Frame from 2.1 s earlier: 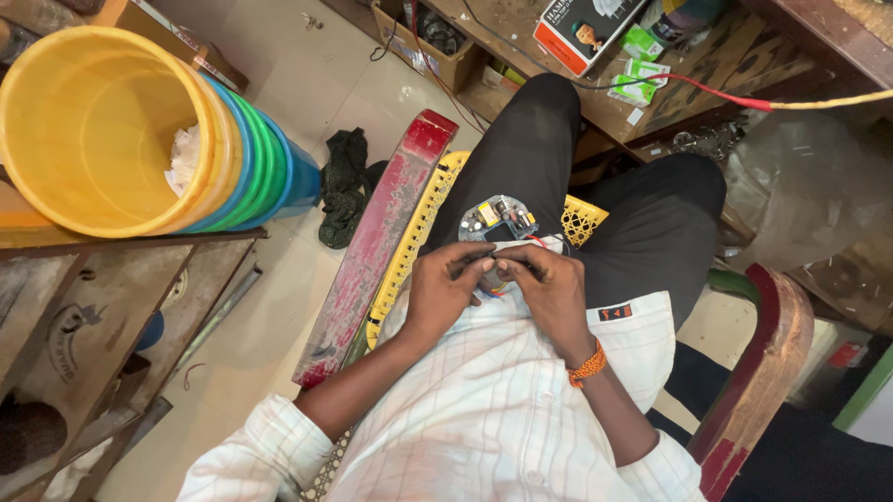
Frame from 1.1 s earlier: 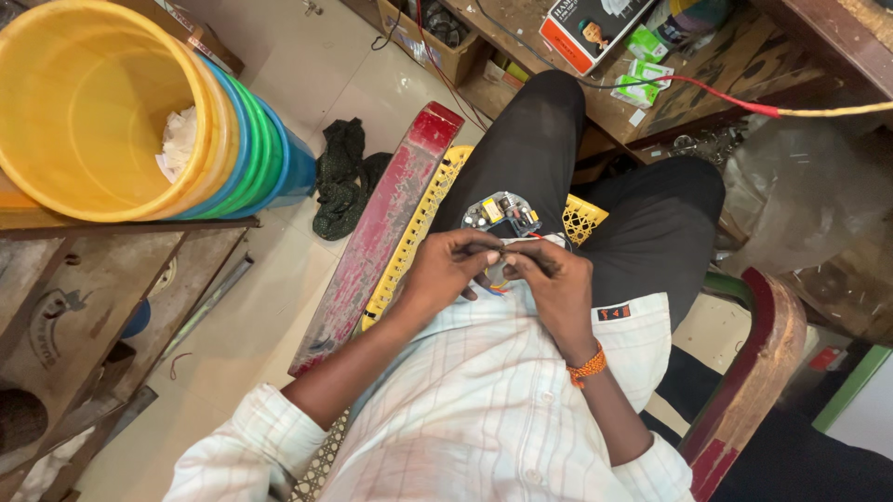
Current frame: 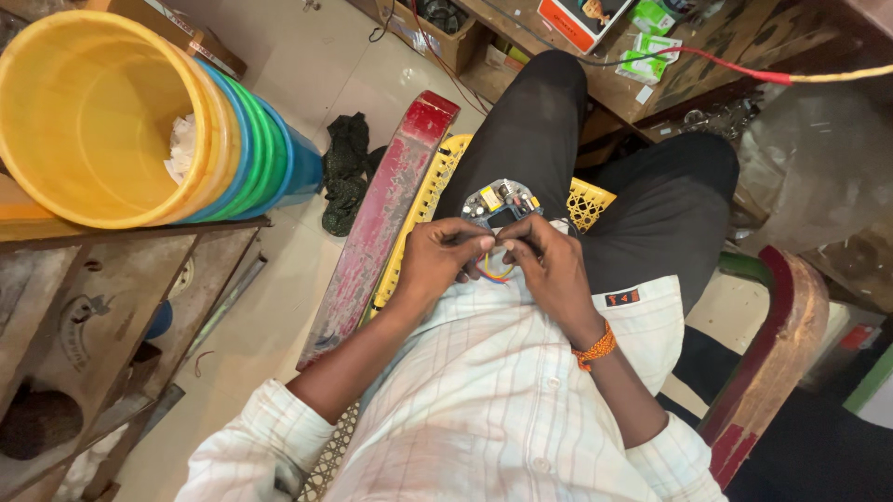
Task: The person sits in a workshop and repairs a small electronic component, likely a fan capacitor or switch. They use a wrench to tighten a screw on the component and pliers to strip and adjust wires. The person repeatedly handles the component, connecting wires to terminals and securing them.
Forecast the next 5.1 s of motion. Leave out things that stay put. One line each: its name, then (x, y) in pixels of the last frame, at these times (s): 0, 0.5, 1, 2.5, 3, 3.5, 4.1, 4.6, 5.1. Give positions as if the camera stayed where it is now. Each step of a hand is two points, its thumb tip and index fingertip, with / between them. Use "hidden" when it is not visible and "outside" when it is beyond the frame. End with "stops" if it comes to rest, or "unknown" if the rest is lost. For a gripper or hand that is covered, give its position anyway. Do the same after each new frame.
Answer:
small circuit board with colored wires: (501, 206) (500, 205) (501, 205) (502, 207) (502, 206) (503, 210) (548, 183) (616, 232) (597, 235)
left hand: (491, 242)/(492, 239) (476, 260)/(489, 226) (482, 252)/(482, 237) (487, 253)/(484, 205) (477, 232)/(467, 175) (498, 212)/(490, 190) (553, 207)/(560, 152) (613, 280)/(629, 205) (583, 270)/(601, 206)
right hand: (508, 243)/(508, 241) (517, 228)/(510, 227) (509, 241)/(502, 231) (498, 244)/(492, 241) (561, 239)/(544, 230) (506, 247)/(502, 238) (592, 229)/(606, 211) (715, 277)/(735, 270) (632, 289)/(652, 276)

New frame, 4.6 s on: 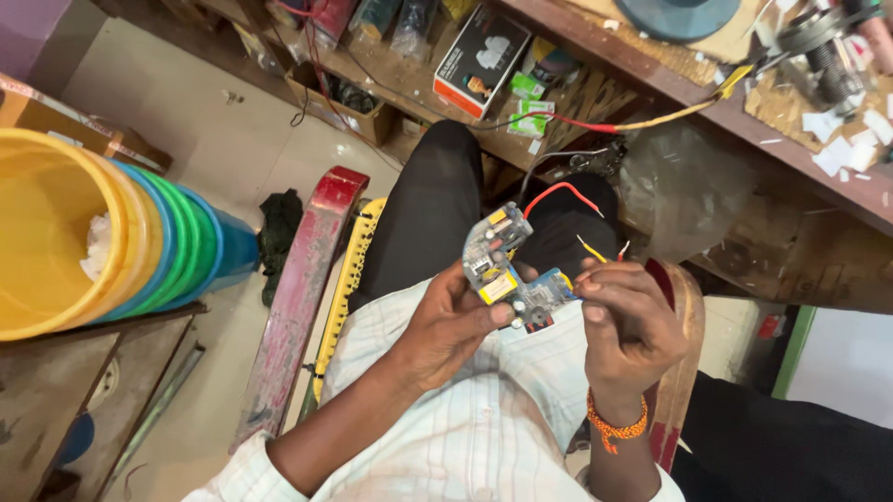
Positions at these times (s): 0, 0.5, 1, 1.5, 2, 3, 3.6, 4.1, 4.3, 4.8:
small circuit board with colored wires: (502, 268) (495, 273) (459, 269) (442, 271) (438, 275) (446, 262) (443, 261) (450, 261) (452, 264) (445, 261)
left hand: (505, 310)/(512, 244) (485, 305)/(495, 248) (438, 293)/(466, 253) (396, 313)/(449, 264) (430, 343)/(453, 277) (402, 303)/(454, 270) (403, 305)/(457, 271) (412, 301)/(460, 276) (414, 302)/(460, 278) (417, 302)/(461, 271)
right hand: (585, 293)/(595, 284) (533, 315)/(544, 301) (512, 314)/(523, 306) (497, 312)/(506, 316) (484, 326)/(498, 319) (496, 325)/(521, 311) (483, 323)/(498, 309) (480, 322)/(490, 309) (477, 320)/(486, 307) (480, 310)/(487, 293)

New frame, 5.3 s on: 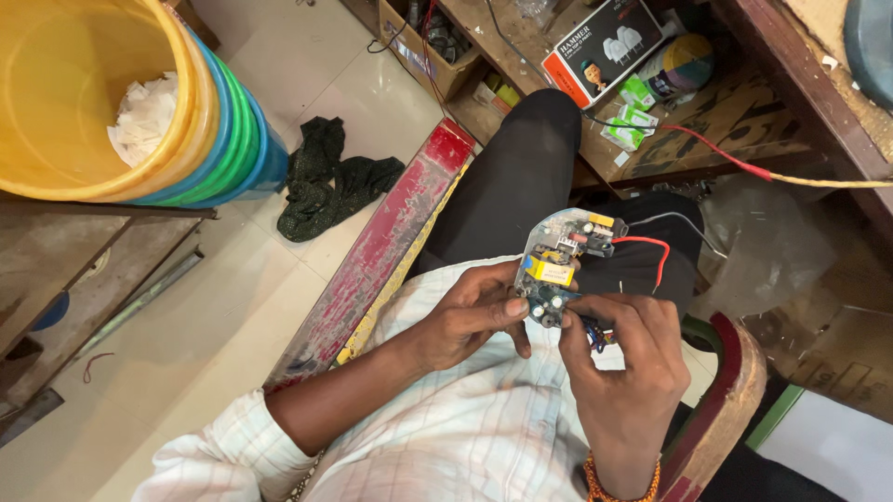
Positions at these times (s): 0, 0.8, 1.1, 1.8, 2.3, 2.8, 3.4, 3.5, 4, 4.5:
small circuit board with colored wires: (558, 264) (556, 265) (550, 256) (549, 250) (547, 251) (549, 251) (553, 248) (549, 244) (567, 255) (577, 269)
left hand: (519, 304)/(559, 278) (516, 301)/(555, 284) (505, 292)/(549, 275) (506, 290)/(548, 271) (498, 281)/(548, 269) (506, 297)/(549, 273) (531, 300)/(553, 280) (526, 284)/(551, 277) (522, 275)/(549, 295) (549, 302)/(559, 305)
right hand: (570, 317)/(581, 305) (565, 330)/(577, 316) (568, 327)/(593, 309) (570, 319)/(594, 303) (574, 323)/(598, 314) (581, 315)/(596, 305) (583, 314)/(597, 305) (584, 315)/(597, 306) (577, 311)/(589, 302) (578, 313)/(599, 306)

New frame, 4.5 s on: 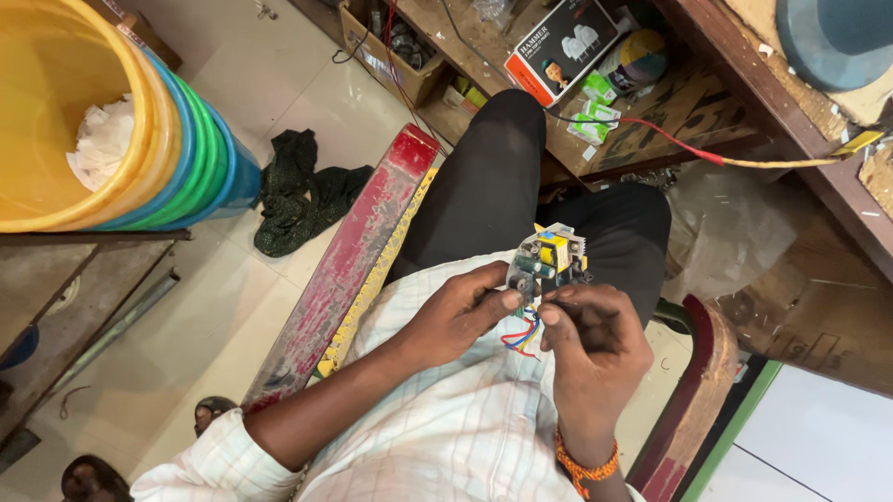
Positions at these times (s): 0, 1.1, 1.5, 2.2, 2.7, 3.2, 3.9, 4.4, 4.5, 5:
small circuit board with colored wires: (544, 262) (536, 256) (537, 250) (533, 251) (536, 254) (535, 252) (510, 250) (471, 229) (472, 230) (494, 238)
left hand: (520, 297)/(531, 299) (510, 300)/(522, 294) (510, 291)/(527, 289) (502, 290)/(519, 288) (498, 287)/(517, 291) (491, 278)/(518, 278) (473, 261)/(483, 283) (440, 241)/(460, 256) (453, 249)/(460, 270) (475, 294)/(495, 252)
right hand: (547, 306)/(567, 297) (554, 292)/(577, 273) (556, 292)/(566, 278) (542, 297)/(548, 280) (545, 296)/(544, 283) (533, 306)/(531, 288) (526, 298)/(516, 293) (515, 255)/(509, 251) (517, 253)/(511, 249) (510, 285)/(514, 276)

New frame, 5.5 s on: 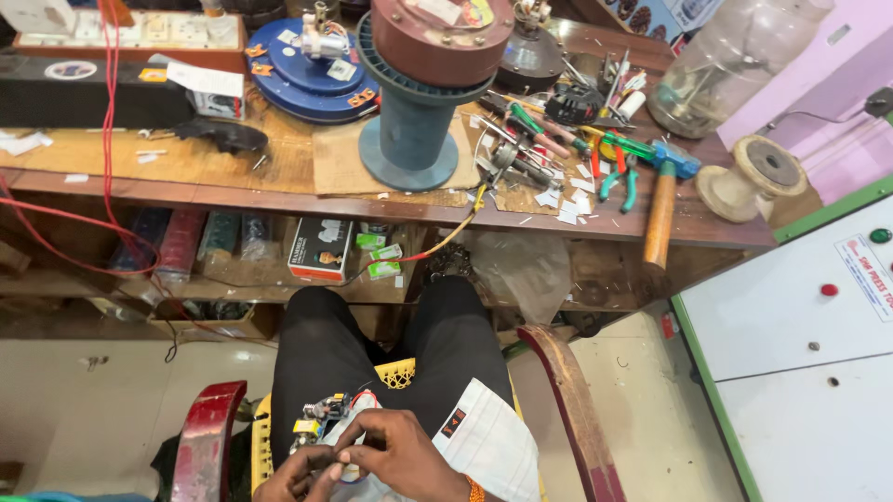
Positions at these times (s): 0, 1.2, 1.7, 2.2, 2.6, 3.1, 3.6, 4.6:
thin metal tool with ring end: hidden hidden (583, 337) (507, 333) (399, 414) (407, 433) (413, 438) (417, 437)
left hand: (334, 462)/(334, 451) (351, 444)/(358, 438) (345, 442)/(355, 437) (347, 442)/(357, 434) (349, 437)/(359, 427) (346, 439)/(359, 430) (343, 447)/(353, 437) (349, 452)/(362, 439)
right hand: (346, 454)/(344, 451) (515, 190)/(521, 161) (584, 327)/(591, 319) (494, 335)/(500, 326) (397, 425)/(369, 414) (405, 425)/(382, 413) (396, 433)/(373, 420) (396, 432)/(370, 409)

